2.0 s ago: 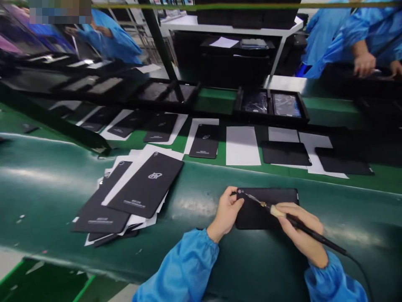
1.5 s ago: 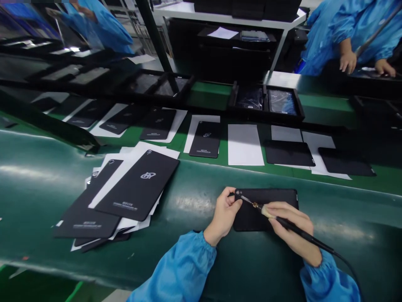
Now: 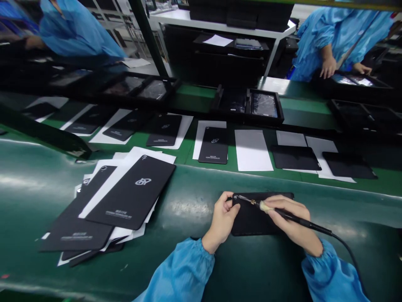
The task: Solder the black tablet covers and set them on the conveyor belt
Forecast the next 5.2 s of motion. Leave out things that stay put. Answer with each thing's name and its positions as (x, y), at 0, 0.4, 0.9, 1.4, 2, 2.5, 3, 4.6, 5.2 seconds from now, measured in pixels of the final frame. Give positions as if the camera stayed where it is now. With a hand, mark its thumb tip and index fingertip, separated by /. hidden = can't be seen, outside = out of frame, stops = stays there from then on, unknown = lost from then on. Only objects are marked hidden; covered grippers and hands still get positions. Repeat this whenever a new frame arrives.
soldering iron: (283, 213) (281, 211) (283, 216) (281, 214) (283, 215) (283, 230) (277, 229) (395, 220) (388, 223)
black tablet cover: (263, 213) (263, 213) (263, 214) (263, 213) (264, 214) (264, 213) (264, 213) (299, 158) (313, 159)
black tablet cover: (214, 145) (214, 145) (214, 145) (214, 145) (214, 145) (214, 145) (214, 145) (214, 145) (259, 142)
left hand: (245, 203)/(237, 200) (244, 204)/(236, 200) (244, 204)/(237, 199) (245, 204)/(237, 199) (245, 204)/(237, 200) (245, 204)/(236, 199) (245, 204)/(236, 199) (278, 146)/(269, 139) (258, 156)/(246, 142)
right hand: (270, 211)/(265, 210) (267, 208)/(264, 207) (270, 212)/(266, 211) (268, 211)/(265, 211) (271, 212)/(267, 211) (270, 223)/(268, 219) (266, 223)/(263, 219) (395, 212)/(391, 206) (385, 211)/(381, 205)

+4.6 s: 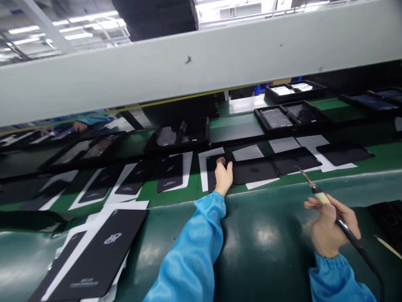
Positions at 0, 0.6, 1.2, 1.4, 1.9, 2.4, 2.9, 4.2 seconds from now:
soldering iron: (331, 210) (329, 214) (287, 215) (259, 223) (262, 225) (265, 227) (248, 250) (243, 239)
black tablet cover: (252, 170) (264, 169) stops
black tablet cover: (214, 169) (209, 167) (214, 197) (230, 218) (247, 239) (245, 240) (244, 241) (242, 243)
left hand: (234, 165)/(227, 160) (226, 177)/(213, 167) (202, 201)/(209, 196) (218, 225)/(219, 218) (218, 239)/(219, 225) (214, 238)/(212, 231) stops
right hand: (326, 202)/(328, 195) (322, 203)/(322, 197) (276, 206)/(270, 198) (249, 223)/(248, 216) (254, 221)/(248, 218) (257, 222)/(256, 214) (239, 251)/(234, 246) (234, 240)/(229, 238)

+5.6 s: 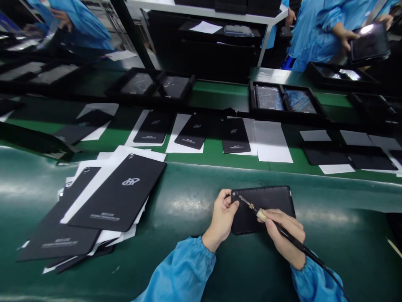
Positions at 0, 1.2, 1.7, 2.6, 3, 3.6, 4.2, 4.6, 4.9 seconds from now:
soldering iron: (276, 226) (363, 203) (362, 203) (288, 198) (303, 201) (317, 201) (298, 219) (279, 224) (278, 221)
black tablet cover: (262, 210) (303, 149) (324, 149) stops
black tablet cover: (235, 135) (235, 135) (240, 133) (244, 186) (259, 188) (263, 212) stops
left hand: (242, 201)/(235, 196) (268, 141)/(263, 140) (264, 149)/(252, 136) (242, 211)/(240, 187) (254, 223)/(253, 206) (242, 201)/(238, 187) (241, 201)/(234, 196) stops
right hand: (267, 220)/(262, 215) (362, 194)/(359, 187) (364, 197)/(358, 190) (275, 197)/(275, 191) (288, 202)/(287, 196) (299, 200)/(299, 193) (283, 215)/(278, 206) (266, 221)/(260, 217) (264, 219)/(258, 215)

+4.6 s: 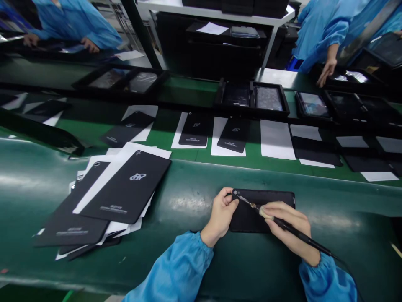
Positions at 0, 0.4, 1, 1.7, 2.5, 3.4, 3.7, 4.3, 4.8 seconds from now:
soldering iron: (281, 222) (280, 220) (282, 213) (280, 214) (277, 222) (279, 230) (345, 199) (388, 212) (382, 214)
black tablet cover: (263, 211) (262, 211) (263, 210) (263, 211) (262, 208) (263, 207) (269, 191) (331, 154) (331, 154)
black tablet cover: (234, 134) (234, 134) (234, 134) (234, 134) (234, 134) (234, 134) (234, 134) (281, 134) (280, 133)
left hand: (243, 201)/(236, 194) (243, 200)/(236, 195) (243, 200)/(237, 195) (243, 200)/(236, 195) (241, 200)/(235, 195) (242, 199)/(234, 194) (244, 182)/(236, 178) (284, 144)/(277, 131) (278, 153)/(271, 135)
right hand: (268, 219)/(262, 215) (266, 217)/(260, 213) (269, 210)/(263, 207) (267, 211)/(262, 207) (266, 214)/(261, 212) (272, 220)/(270, 217) (341, 190)/(338, 184) (391, 204)/(384, 198) (384, 203)/(376, 196)

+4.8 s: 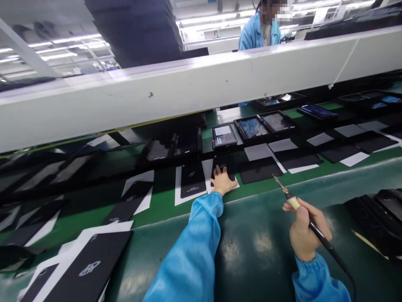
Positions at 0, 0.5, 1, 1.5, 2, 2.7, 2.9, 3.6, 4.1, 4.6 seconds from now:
soldering iron: (306, 217) (276, 215) (252, 230) (243, 239) (240, 240) (226, 263) (223, 261) (222, 252) stops
black tablet cover: (224, 167) (212, 198) (226, 254) (219, 261) (216, 253) (213, 254) (212, 254) (211, 256) (209, 257) (208, 258)
left hand: (236, 182)/(226, 168) (194, 214)/(205, 204) (193, 250)/(197, 235) (201, 257)/(201, 240) (195, 250)/(196, 240) (196, 250)/(194, 246) stops
right hand: (302, 206)/(299, 201) (266, 208)/(262, 203) (239, 230)/(241, 234) (236, 235)/(226, 227) (232, 237)/(232, 229) (218, 266)/(209, 263) (217, 264)/(208, 262) (214, 255)/(207, 253) stops

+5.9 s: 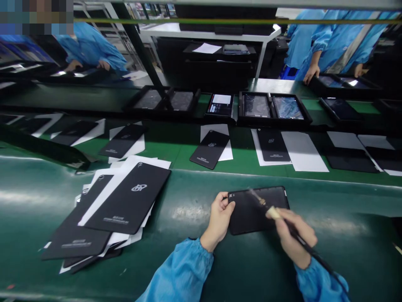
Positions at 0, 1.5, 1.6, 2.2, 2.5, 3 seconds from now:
soldering iron: (288, 225) (393, 219) (389, 216) (314, 201) (292, 200) (283, 207)
black tablet cover: (258, 210) (334, 154) stops
black tablet cover: (273, 144) (268, 146) (270, 145) (282, 175) (276, 207) (265, 226)
left hand: (238, 201)/(232, 198) (280, 163)/(269, 147) (284, 163)/(272, 146) (255, 185)/(260, 175) (264, 233)/(263, 210) (247, 208)/(244, 201)
right hand: (277, 217)/(276, 213) (393, 208)/(387, 202) (391, 206)/(383, 200) (306, 192)/(299, 187) (281, 196)/(279, 193) (275, 205)/(268, 203)

